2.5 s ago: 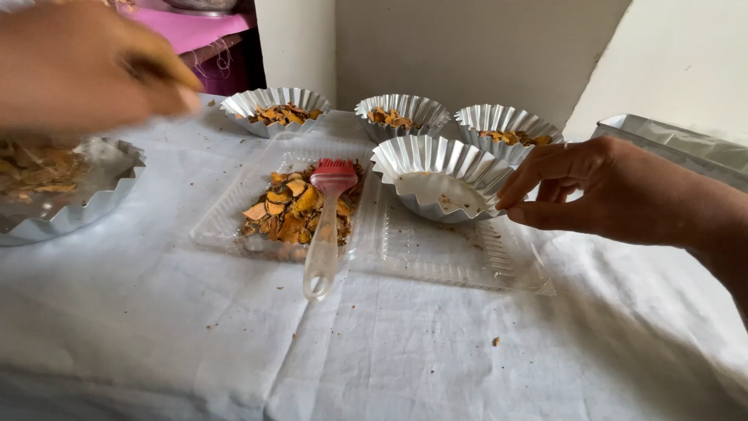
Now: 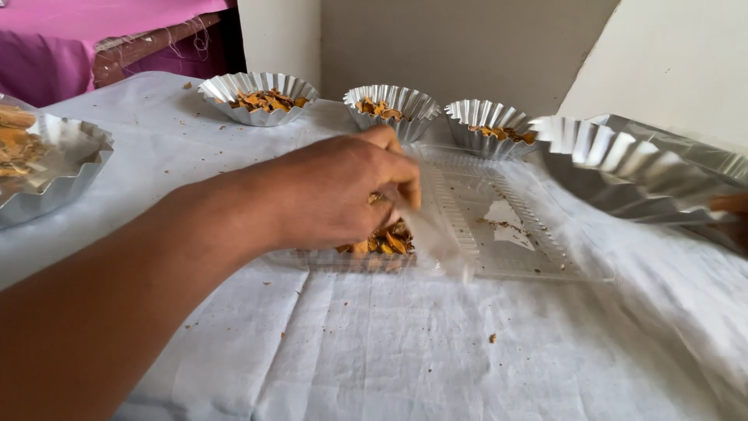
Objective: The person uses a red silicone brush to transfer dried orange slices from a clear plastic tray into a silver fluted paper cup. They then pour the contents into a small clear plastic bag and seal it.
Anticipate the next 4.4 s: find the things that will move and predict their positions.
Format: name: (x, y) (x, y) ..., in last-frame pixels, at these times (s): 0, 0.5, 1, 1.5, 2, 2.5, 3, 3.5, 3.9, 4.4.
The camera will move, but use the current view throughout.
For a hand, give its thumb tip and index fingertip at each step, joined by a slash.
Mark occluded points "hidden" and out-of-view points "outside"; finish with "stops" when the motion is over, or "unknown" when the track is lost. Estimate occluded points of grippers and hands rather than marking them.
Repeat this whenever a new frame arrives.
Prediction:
red silicone brush: (415, 222) (343, 109) (348, 125) (349, 125) (414, 60) (376, 105) (372, 113) (359, 105) (398, 110) (385, 93)
silver fluted cup: (637, 175) (554, 215) (541, 221) (541, 221) (541, 221) (541, 221) (540, 200) (538, 203) stops
clear plastic clamshell tray: (432, 216) (465, 218) stops
dried orange slice: hidden hidden hidden (396, 193) (435, 135) (533, 136) hidden hidden hidden (559, 233)
dried orange slice: hidden hidden hidden hidden hidden (394, 210) (394, 210) (386, 202) (434, 115) (544, 143)
left hand: (386, 212)/(408, 219) (318, 46)/(322, 49) (358, 91)/(347, 108) (357, 97)/(339, 124) (397, 17)/(373, 69) (364, 57)/(362, 82) (355, 72)/(352, 99) (339, 66)/(337, 92) (385, 62)/(385, 78) (366, 53)/(360, 78)
right hand: (712, 215)/(687, 201) (645, 260)/(624, 244) (555, 155)/(538, 142) (403, 197)/(391, 194) (454, 119)/(436, 125) (535, 130)/(524, 131) (510, 170)/(502, 157) (421, 209)/(413, 203) (444, 146)/(444, 151) (564, 161)/(569, 164)

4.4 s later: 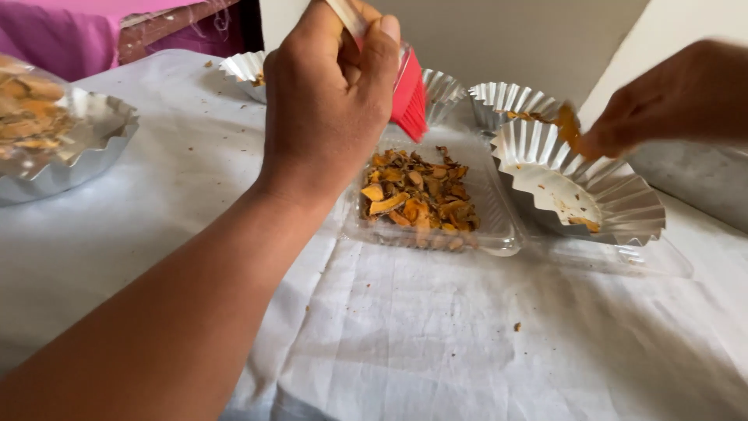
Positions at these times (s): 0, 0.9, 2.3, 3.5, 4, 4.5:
red silicone brush: (401, 70) (394, 46) (388, 84) (377, 85) (383, 56) (415, 111)
dried orange slice: (569, 126) (548, 191) stops
left hand: (382, 25)/(375, 53) outside/(360, 43) (364, 29)/(360, 63) (353, 29)/(343, 62) outside/(337, 56) (414, 53)/(408, 74)
right hand: (589, 147)/(593, 151) (463, 130)/(459, 133) (421, 197)/(419, 206) (456, 172)/(447, 163) (442, 146)/(444, 148) (484, 84)/(481, 90)

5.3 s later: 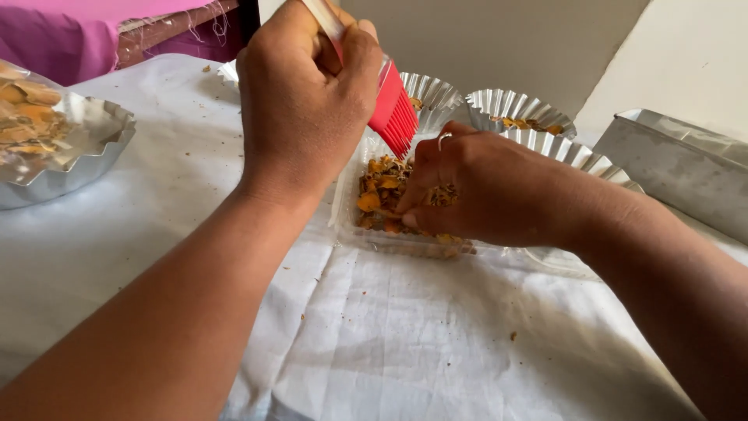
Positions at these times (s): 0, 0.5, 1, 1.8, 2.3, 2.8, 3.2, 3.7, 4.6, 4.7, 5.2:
red silicone brush: (383, 84) (413, 72) (396, 78) (376, 70) (426, 72) (414, 84) (404, 79) (422, 60) (400, 84) (401, 85) (411, 88)
left hand: (357, 24)/(347, 61) (396, 6)/(355, 77) (375, 20)/(354, 65) (342, 13)/(305, 73) (414, 28)/(399, 63) (398, 31)/(386, 62) (382, 29)/(375, 60) (404, 15)/(373, 67) (381, 38)/(375, 67) (380, 39)/(374, 67) (396, 35)/(390, 68)
right hand: (409, 222)/(399, 218) (477, 148)/(468, 151) (570, 102)/(571, 113) (430, 186)/(414, 185) (493, 94)/(468, 105) (555, 118)/(557, 130) (440, 192)/(427, 183) (477, 128)/(470, 133) (467, 201)/(458, 173) (465, 219)/(438, 193) (451, 196)/(456, 137)

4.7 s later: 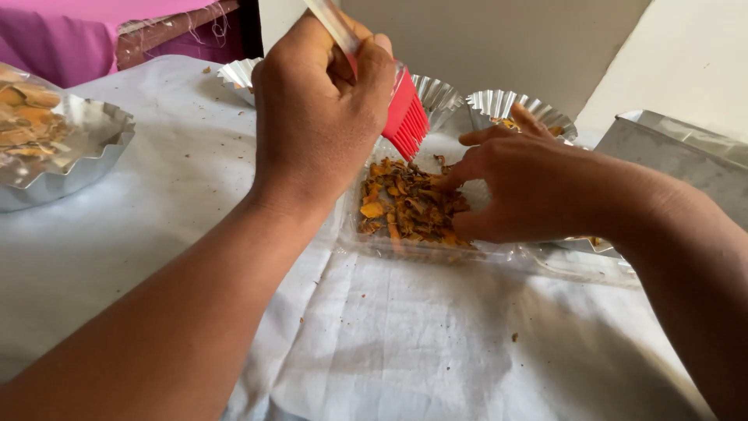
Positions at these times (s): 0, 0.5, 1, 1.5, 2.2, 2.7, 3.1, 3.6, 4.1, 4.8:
red silicone brush: (395, 89) (405, 92) (397, 101) (384, 94) (388, 97) (388, 79) (405, 95) (387, 89) (383, 89) (421, 102)
left hand: (373, 43)/(367, 71) (388, 39)/(383, 72) (385, 53)/(386, 75) (370, 49)/(370, 72) (366, 49)/(362, 76) (366, 21)/(360, 71) (388, 36)/(385, 76) (363, 30)/(358, 69) (356, 29)/(348, 73) (405, 42)/(395, 73)
right hand: (461, 221)/(434, 196) (447, 199)/(452, 140) (444, 189)/(449, 94) (487, 150)/(498, 60) (432, 233)/(421, 214) (460, 137)/(454, 148) (487, 103)/(480, 112) (521, 132)/(521, 131) (457, 219)/(443, 216) (470, 117)/(467, 118)

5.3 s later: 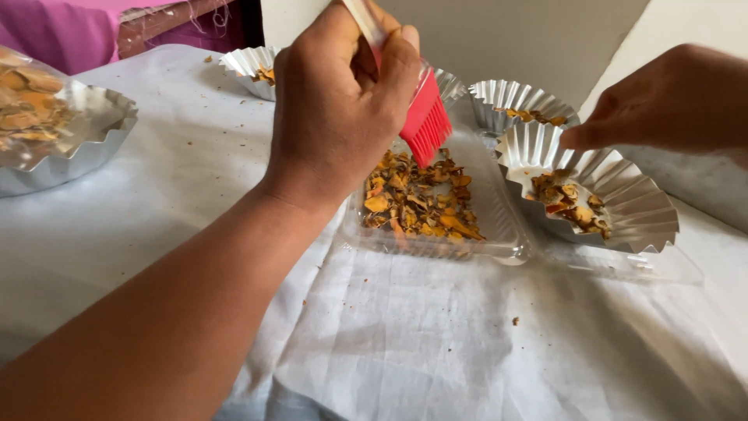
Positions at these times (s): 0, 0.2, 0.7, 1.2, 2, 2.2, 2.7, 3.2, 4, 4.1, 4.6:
red silicone brush: (416, 91) (414, 81) (411, 88) (436, 82) (389, 81) (386, 88) (390, 53) (403, 97) (385, 74) stops
left hand: (404, 35)/(392, 62) (394, 24)/(384, 58) (391, 32)/(381, 65) (431, 39)/(423, 62) (358, 27)/(351, 58) (357, 38)/(353, 63) outside/(354, 63) (381, 48)/(378, 75) (356, 18)/(355, 45) (356, 19)/(356, 48) (359, 23)/(349, 56)
right hand: (554, 132)/(585, 149) (496, 185)/(491, 175) (460, 186)/(455, 186) (474, 124)/(475, 121) (432, 214)/(398, 176) (431, 215)/(409, 202) (464, 122)/(452, 117) (519, 93)/(492, 93) (407, 239)/(392, 217) (414, 235)/(418, 222) (423, 237)/(424, 226)

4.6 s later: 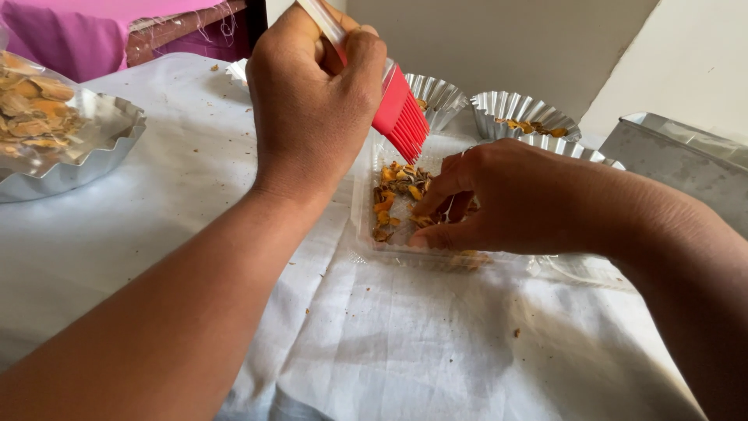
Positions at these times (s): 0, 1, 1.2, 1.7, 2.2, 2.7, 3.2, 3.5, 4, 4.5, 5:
red silicone brush: (387, 87) (411, 58) (405, 60) (407, 103) (365, 72) (373, 78) (381, 79) (416, 65) (398, 105) (457, 158) (438, 173)
bunch of dried orange slices: (425, 220) (478, 112) (480, 106) (559, 199) hidden hidden hidden hidden hidden hidden hidden
bunch of dried orange slices: hidden hidden hidden hidden hidden (446, 208) (461, 189) (471, 136) (507, 109) hidden hidden
left hand: (359, 34)/(349, 66) (378, 3)/(370, 76) outside/(367, 65) (385, 46)/(377, 80) (331, 27)/(336, 45) (340, 26)/(315, 68) (353, 25)/(347, 60) (391, 14)/(386, 50) (382, 59)/(386, 90) (473, 131)/(465, 147) (467, 144)/(441, 162)
right hand: (421, 244)/(422, 233) (497, 104)/(481, 108) (501, 101)/(484, 99) (580, 177)/(556, 170) (451, 183)/(398, 157) (466, 224)/(429, 191) (459, 186)/(447, 185) (491, 127)/(483, 124) (537, 103)/(522, 101) (573, 164)/(556, 152) (543, 152)/(528, 160)

